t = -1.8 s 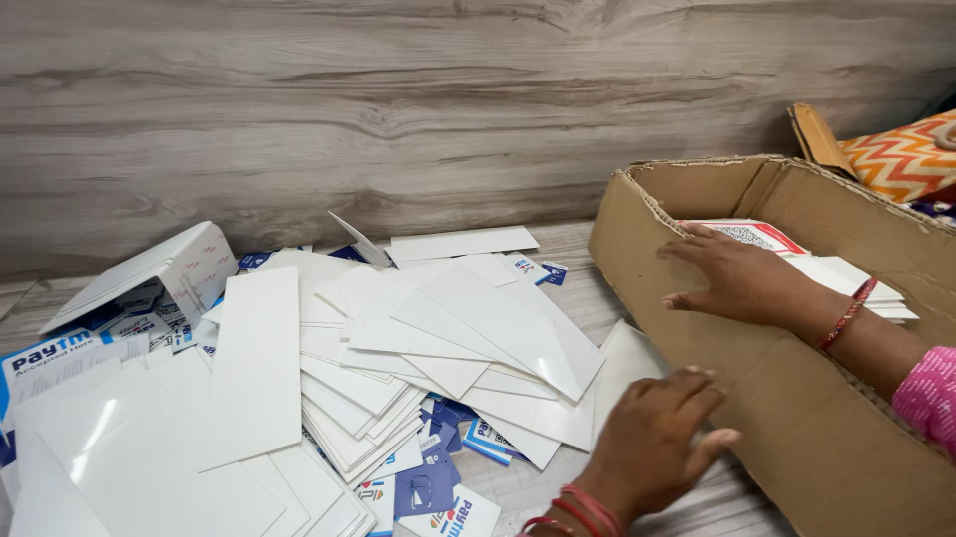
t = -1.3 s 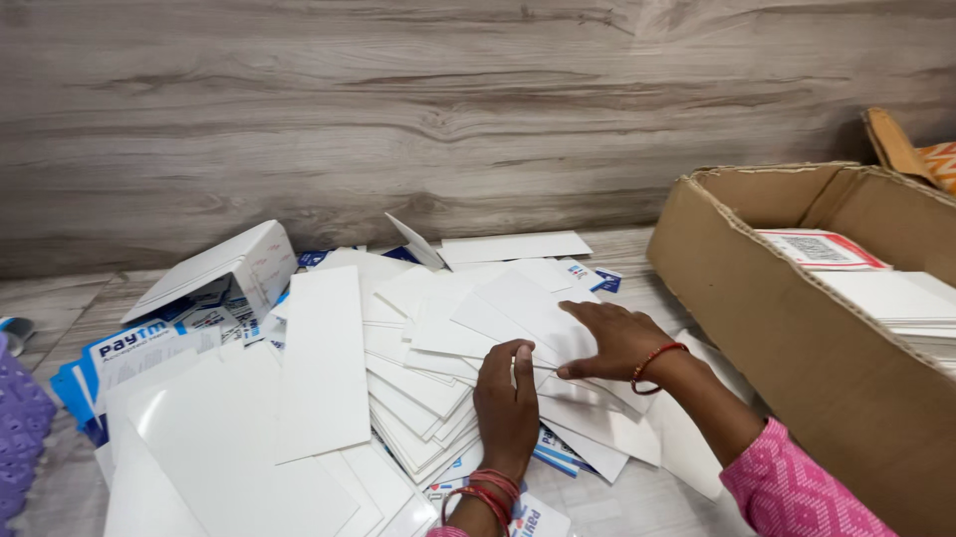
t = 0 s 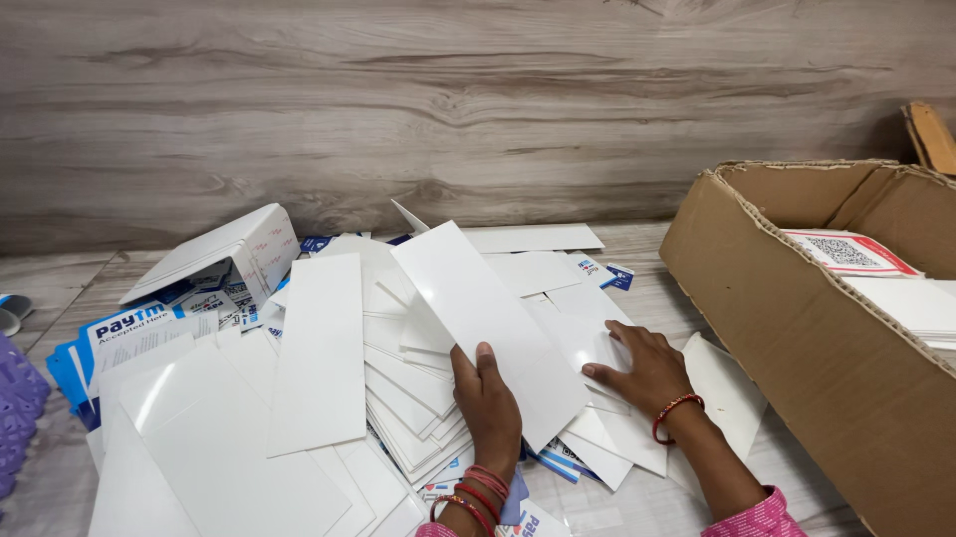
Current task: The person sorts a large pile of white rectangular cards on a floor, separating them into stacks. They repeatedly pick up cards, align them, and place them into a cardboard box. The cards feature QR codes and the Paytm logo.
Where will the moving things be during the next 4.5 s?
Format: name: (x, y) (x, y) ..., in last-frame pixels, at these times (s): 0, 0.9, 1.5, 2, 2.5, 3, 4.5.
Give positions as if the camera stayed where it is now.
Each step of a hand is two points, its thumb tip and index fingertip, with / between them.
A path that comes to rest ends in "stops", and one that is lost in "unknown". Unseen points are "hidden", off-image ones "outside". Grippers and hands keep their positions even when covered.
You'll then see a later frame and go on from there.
stack of white cards: (490, 331) (525, 340) (516, 351) (509, 371) (508, 376) (493, 368) (470, 342)
white rectangular card: hidden hidden (594, 340) (572, 348) (574, 360) (610, 259) hidden
left hand: (483, 343)/(490, 352) (502, 340)/(496, 351) (512, 348)/(498, 338) (498, 367)/(486, 354) (497, 368)/(486, 358) (470, 360)/(475, 359) (469, 362)/(456, 349)
right hand: (585, 374)/(610, 327) (586, 348)/(583, 349) (581, 354)/(596, 317) (560, 369)/(590, 322) (574, 358)/(605, 355) (635, 297)/(619, 316) (560, 378)/(577, 327)

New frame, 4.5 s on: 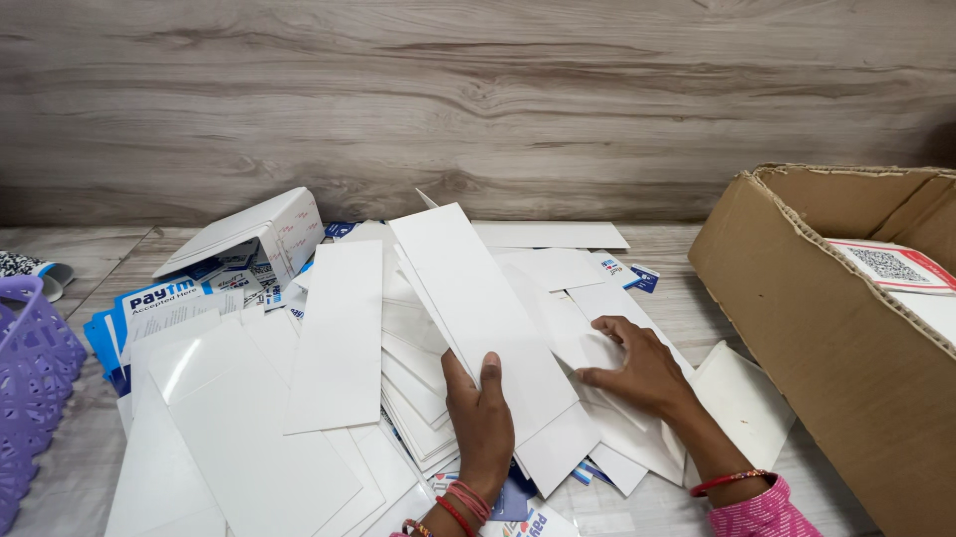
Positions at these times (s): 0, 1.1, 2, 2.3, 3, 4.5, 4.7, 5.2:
stack of white cards: (490, 336) (501, 355) (506, 356) (506, 360) (508, 359) (619, 294) (608, 274) (676, 332)
white rectangular card: (624, 321) (624, 321) (606, 327) (608, 341) (663, 262) hidden hidden hidden
left hand: (488, 355)/(476, 342) (512, 359)/(486, 340) (515, 360)/(491, 343) (515, 360)/(491, 344) (515, 358)/(496, 344) (559, 382)/(541, 343) (551, 377)/(546, 363) (556, 385)/(543, 359)
right hand: (580, 378)/(600, 327) (605, 356)/(634, 324) (593, 359)/(631, 326) (621, 346)/(645, 321) (678, 310)/(682, 298) (570, 357)/(564, 339) (569, 362)/(567, 339) (562, 379)/(562, 342)

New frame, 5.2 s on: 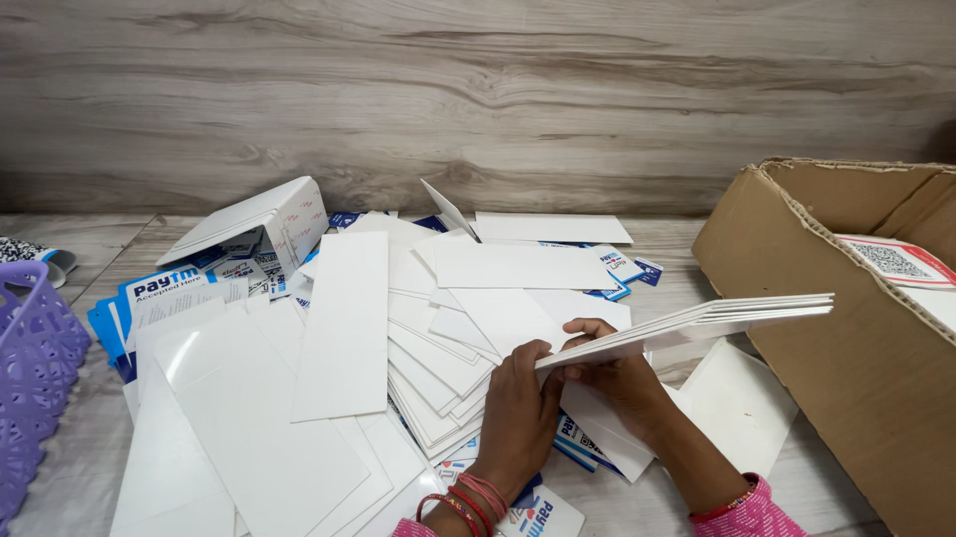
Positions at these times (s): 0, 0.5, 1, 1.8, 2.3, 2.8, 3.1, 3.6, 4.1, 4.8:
stack of white cards: (680, 325) (549, 317) (540, 313) (532, 319) outside outside outside outside outside outside
left hand: (559, 377)/(546, 351) (536, 350)/(540, 358) (527, 348)/(534, 356) (531, 343)/(539, 367) (622, 379)/(614, 361) outside outside outside outside outside
right hand: (565, 371)/(565, 335) (565, 343)/(574, 316) (556, 357)/(578, 310) (590, 373)/(564, 335) outside outside outside outside outside outside

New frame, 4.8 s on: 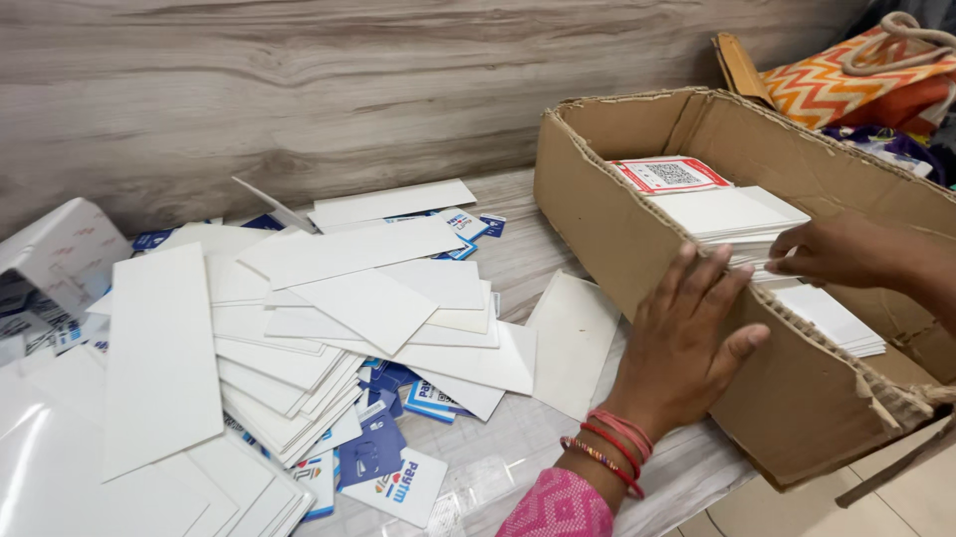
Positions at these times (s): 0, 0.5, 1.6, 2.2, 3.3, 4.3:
stack of white cards: (366, 306) (366, 306) (407, 342) (378, 336) (313, 322) (332, 320)
white rectangular card: (361, 251) (361, 251) (361, 251) (361, 251) (361, 251) (411, 276)
left hand: (762, 331)/(736, 277) (379, 337)/(372, 314) (352, 342)/(335, 317) (341, 347)/(310, 323) (332, 346)/(312, 337) (339, 344)/(330, 336)
right hand: (773, 269)/(783, 261) (437, 318)/(440, 280) (393, 381)/(377, 328) (385, 395)/(381, 319) (397, 360)/(378, 304) (438, 335)/(427, 308)

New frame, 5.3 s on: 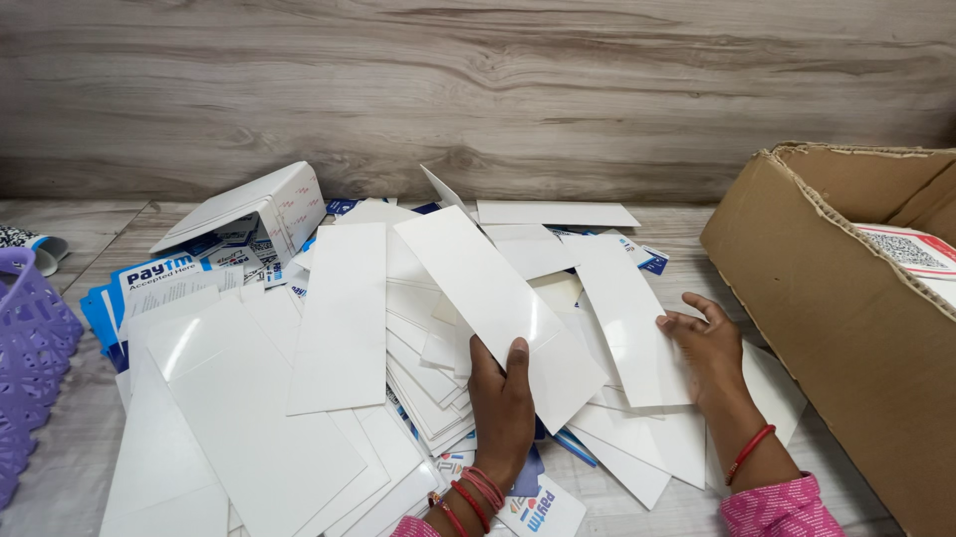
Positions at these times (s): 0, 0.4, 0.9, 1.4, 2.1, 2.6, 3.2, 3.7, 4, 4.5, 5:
stack of white cards: (500, 316) (534, 329) (527, 322) (538, 338) (536, 333) (529, 333) (555, 352) (567, 352) stops
white rectangular card: (630, 321) (623, 284) hidden hidden hidden hidden hidden hidden hidden hidden hidden
white rectangular card: hidden hidden (624, 367) (628, 367) (635, 307) (592, 322) hidden hidden hidden hidden hidden
white rectangular card: (341, 316) (341, 316) (341, 316) (341, 316) (341, 316) (341, 316) (341, 316) (341, 316) (361, 305) (385, 305) (376, 297)
left hand: (520, 340)/(513, 340) (544, 343)/(537, 351) (552, 356)/(531, 331) (544, 349)/(532, 331) (541, 346)/(531, 335) (540, 340)/(530, 337) (549, 345)/(543, 343) (422, 300)/(410, 288) (417, 330)/(384, 296) (402, 316)/(391, 294) (420, 326)/(380, 294)
right hand: (659, 322)/(682, 297) (642, 309)/(640, 295) (600, 342)/(606, 314) (598, 353)/(622, 332) (686, 293)/(692, 310) (621, 314)/(622, 339) (572, 343)/(571, 323) (587, 334)/(579, 319) (580, 337)/(573, 321) stops

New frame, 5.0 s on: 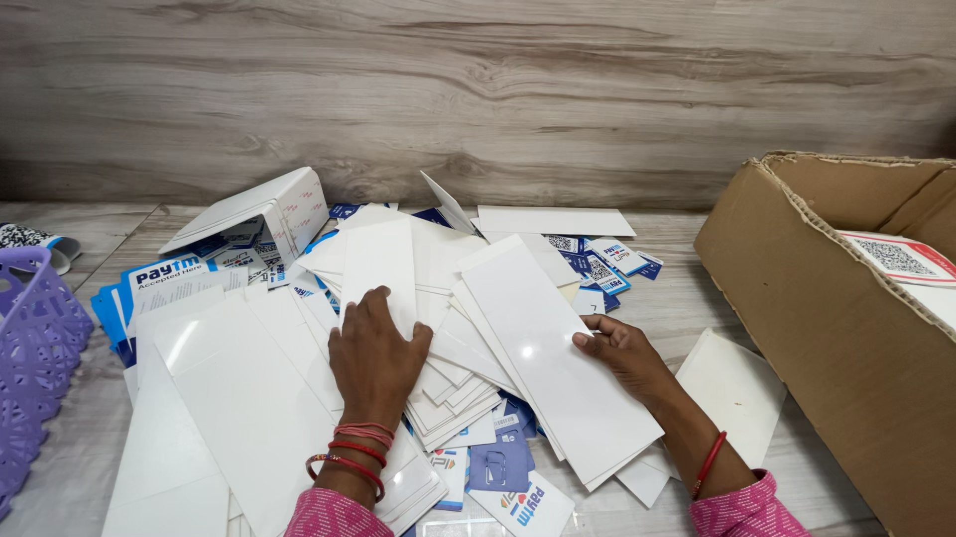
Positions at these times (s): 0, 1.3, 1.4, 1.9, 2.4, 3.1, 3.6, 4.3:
stack of white cards: (559, 358) (588, 308) (589, 294) (618, 285) (646, 291) (528, 317) (512, 326) (538, 335)
off-white rectangular card: hidden hidden hidden hidden hidden (625, 375) (616, 376) (539, 335)
left hand: (419, 327)/(380, 296) (553, 360)/(532, 331) (539, 350)/(520, 327) (562, 363)/(527, 313) (578, 384)/(541, 334) (515, 331)/(503, 322) (494, 327)/(488, 326) (525, 339)/(506, 330)
right hand: (575, 337)/(569, 327) (613, 307)/(603, 290) (595, 320)/(589, 300) (619, 331)/(607, 299) (615, 344)/(630, 299) (572, 342)/(565, 342) (595, 362)/(618, 336) (572, 341)/(572, 343)

